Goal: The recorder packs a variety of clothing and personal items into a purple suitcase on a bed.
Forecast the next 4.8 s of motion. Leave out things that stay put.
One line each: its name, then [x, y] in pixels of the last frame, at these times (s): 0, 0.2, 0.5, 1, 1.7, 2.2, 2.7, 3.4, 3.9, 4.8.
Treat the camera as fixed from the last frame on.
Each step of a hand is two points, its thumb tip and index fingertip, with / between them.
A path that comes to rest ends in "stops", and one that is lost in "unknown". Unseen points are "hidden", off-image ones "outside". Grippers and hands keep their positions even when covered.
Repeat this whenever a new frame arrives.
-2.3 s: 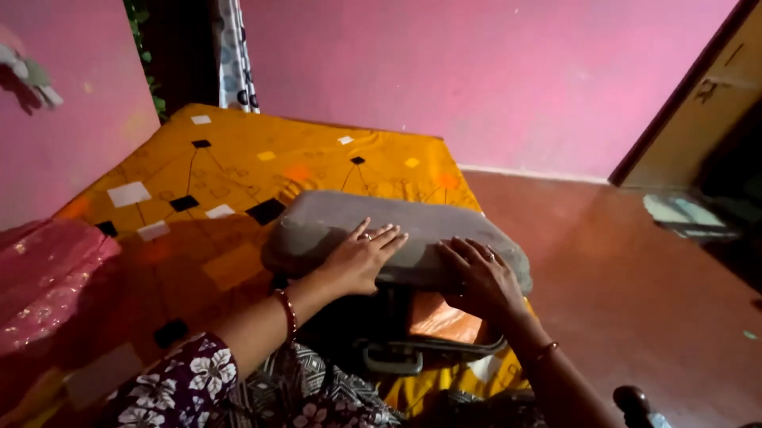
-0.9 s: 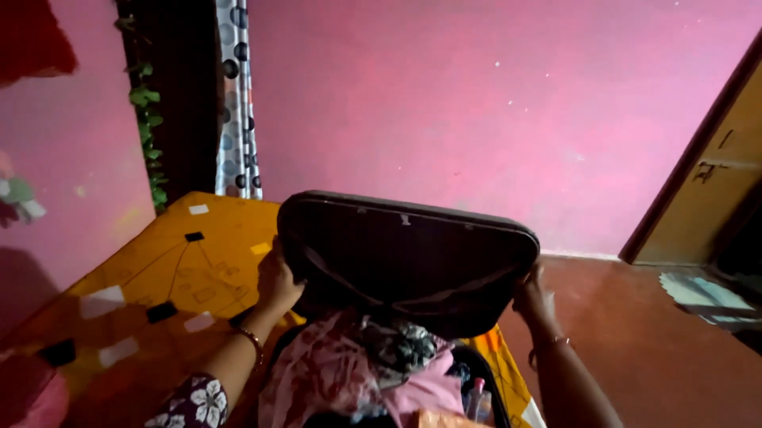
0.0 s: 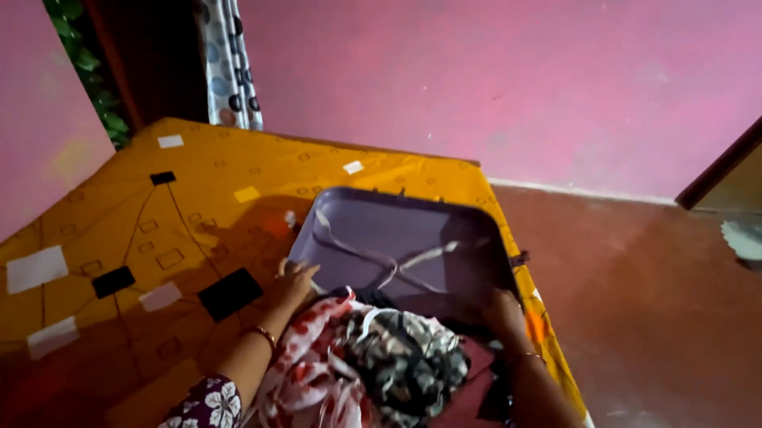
purple hard-shell suitcase: [399, 309] [391, 320] outside stops
bundle of red floral and black-white printed clothes: [363, 363] [363, 363] [363, 363] [326, 398] outside [16, 391] outside stops
pink garment: [474, 386] [474, 386] [474, 386] outside outside outside outside outside outside outside
left hand: [308, 277]/[315, 260] [305, 287]/[312, 271] [331, 293]/[333, 272] [325, 370]/[323, 322] [218, 360]/[184, 309] outside [286, 408]/[297, 363] outside/[350, 406] outside [292, 425]/[321, 365]
right hand: [477, 301]/[485, 294] [462, 309]/[465, 306] [433, 305]/[437, 294] [394, 392]/[423, 333] [334, 362]/[357, 320] [148, 332]/[179, 299] outside/[287, 393] outside outside [348, 427]/[372, 363]

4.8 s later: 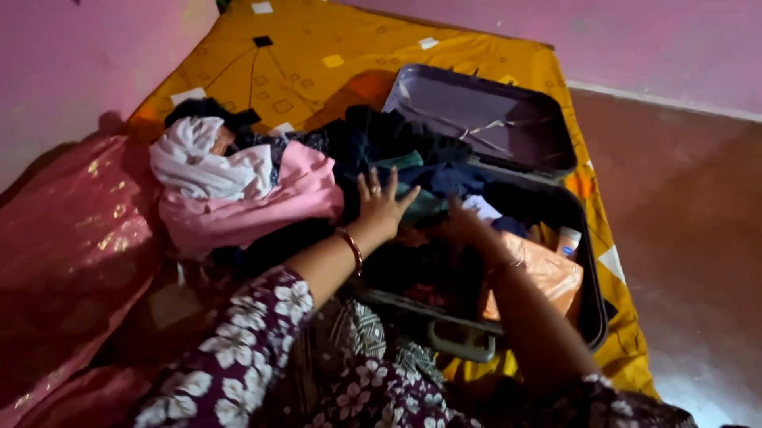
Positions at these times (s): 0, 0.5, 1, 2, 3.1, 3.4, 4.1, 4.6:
bundle of teal and dark clothes: [411, 190] [402, 202] [194, 119] [215, 181] stops
orange packet: [538, 279] [538, 279] [538, 279] [528, 280] [461, 198] [479, 221] [468, 227] [445, 223]
yellow lotion bottle and pink-capped bottle: [562, 243] [562, 243] [562, 243] hidden [531, 233] [536, 232] [550, 230] [562, 228]
left hand: [393, 223]/[414, 188] [369, 204]/[374, 198] [161, 74]/[163, 41] [447, 223]/[446, 183] [413, 192]/[410, 185] [435, 222]/[429, 213] [428, 228]/[421, 221] [406, 228]/[400, 219]
right hand: [428, 235]/[447, 199] [428, 242]/[439, 226] [278, 92]/[279, 68] [515, 244]/[511, 213] [524, 229]/[542, 233] [529, 246]/[531, 238] [535, 242]/[527, 236] [555, 235]/[574, 189]

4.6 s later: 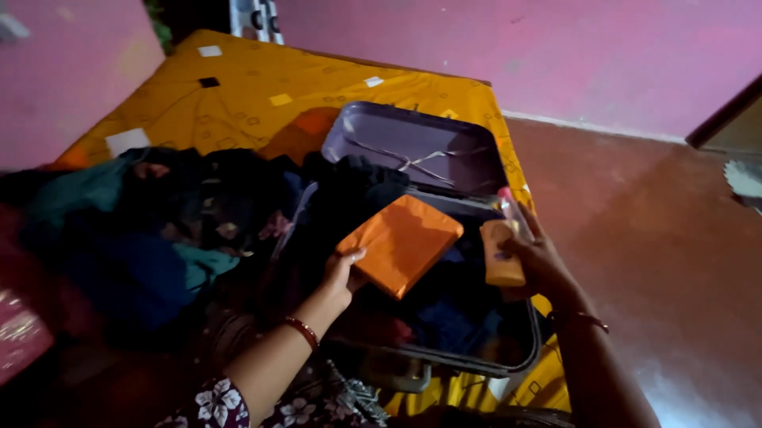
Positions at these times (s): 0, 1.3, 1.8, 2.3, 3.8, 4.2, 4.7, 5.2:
orange packet: [401, 245] [137, 324] stops
yellow lotion bottle and pink-capped bottle: [505, 244] [135, 345] [171, 343] [206, 341] stops
navy blue garment: [458, 315] [458, 315] [458, 315] [461, 248] [159, 120] [154, 152] [164, 141] [164, 141]
lavender garment: [407, 241] [407, 241] [407, 241] [431, 221] [84, 33] [66, 130] [91, 124] [91, 124]
maroon garment: [379, 304] [379, 304] [379, 304] [397, 282] [56, 211] [104, 248] [80, 220] [80, 220]
yellow striped scarf: hidden hidden hidden hidden [221, 210] [236, 195] stops
left hand: [363, 252]/[358, 244] [47, 276]/[9, 248] [328, 237]/[327, 209] [410, 248]/[378, 229] [90, 83]/[24, 25] [112, 191]/[87, 167] [360, 197]/[364, 197] [306, 225]/[302, 207]
right hand: [499, 251]/[513, 208] [173, 336]/[137, 278] [405, 243]/[418, 199] [472, 279]/[503, 251] [209, 142]/[212, 101] [213, 215]/[217, 158] [455, 251]/[470, 227] [449, 284]/[469, 258]

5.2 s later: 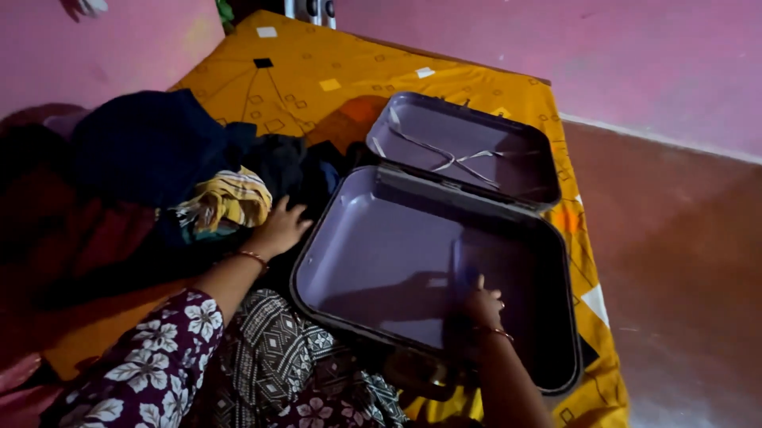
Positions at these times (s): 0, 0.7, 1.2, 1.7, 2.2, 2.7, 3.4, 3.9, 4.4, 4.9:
navy blue garment: [149, 145] [149, 145] [149, 145] [142, 132] [198, 168] [400, 275] [470, 328] [554, 341] [530, 308] [489, 291]
blue comb: [464, 264] [310, 205] [303, 207] [286, 231] [266, 251] stops
left hand: [309, 227]/[307, 206] [270, 210]/[278, 201] [216, 230]/[222, 221] [188, 206]/[194, 186] [274, 173]/[271, 145] [409, 211]/[430, 205] [433, 200]/[470, 187] [493, 267]/[510, 214] [411, 239]/[430, 219] [441, 181]/[443, 178]
right hand: [459, 301]/[484, 276] [302, 217]/[313, 212] [294, 224]/[317, 218] [289, 216]/[287, 225] [332, 218]/[345, 195] [454, 258]/[471, 213] [552, 253]/[565, 229] [580, 224]/[596, 195] [684, 253]/[691, 226] [616, 226]/[622, 213]

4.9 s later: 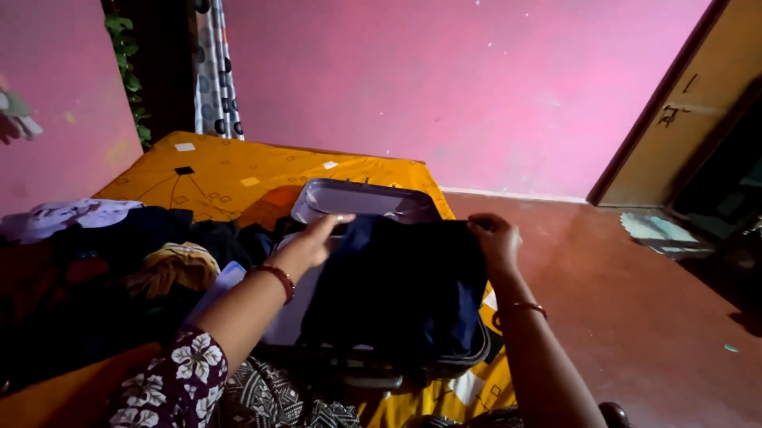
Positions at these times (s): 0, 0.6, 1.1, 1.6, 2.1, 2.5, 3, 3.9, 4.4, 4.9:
purple hard-shell suitcase: [371, 273] [371, 273] [371, 273] [371, 273] [371, 273] [371, 273] [371, 273] [371, 273] [393, 261] [348, 253]
navy blue garment: [399, 285] [394, 268] [380, 276] [377, 299] [371, 318] [374, 309] [374, 315] [397, 308] [530, 284] [577, 294]
left hand: [353, 219]/[354, 219] [400, 234]/[405, 192] [365, 218]/[374, 210] [345, 315]/[360, 298] [346, 307]/[356, 282] [337, 318]/[350, 301] [340, 303]/[344, 291] [353, 303]/[360, 286] [487, 334]/[480, 326] [461, 308]/[472, 301]
right hand: [467, 226]/[469, 218] [421, 225]/[418, 200] [433, 233]/[419, 213] [423, 308]/[409, 293] [400, 297]/[400, 284] [356, 347]/[353, 305] [375, 336]/[371, 323] [415, 294]/[418, 297] [556, 270]/[527, 265] [615, 282]/[584, 266]

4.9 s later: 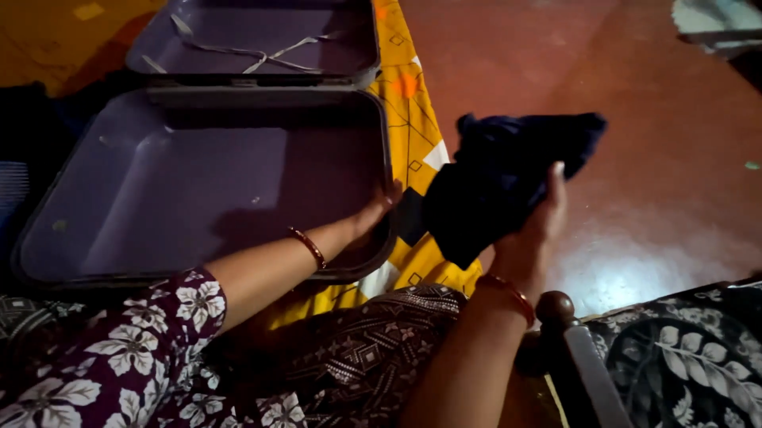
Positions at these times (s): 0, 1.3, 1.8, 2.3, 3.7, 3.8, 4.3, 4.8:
purple hard-shell suitcase: [232, 137] [300, 160] [313, 176] stops
navy blue garment: [506, 178] [405, 173] [355, 125] [224, 194] [193, 219] stops
black garment: outside outside outside outside [103, 147] [103, 147] outside outside
left hand: [392, 192]/[405, 183] [360, 313]/[379, 288] [284, 265]/[300, 246] [137, 202]/[149, 189] [106, 193]/[113, 182] [106, 191]/[113, 180] [113, 191]/[129, 183] [126, 193]/[136, 186]
right hand: [558, 160]/[521, 136] [426, 120]/[410, 127] [340, 114]/[341, 114] [188, 247]/[203, 206] [186, 164]/[192, 162] [182, 163]/[189, 163] [13, 78]/[1, 74] [94, 65]/[80, 59]

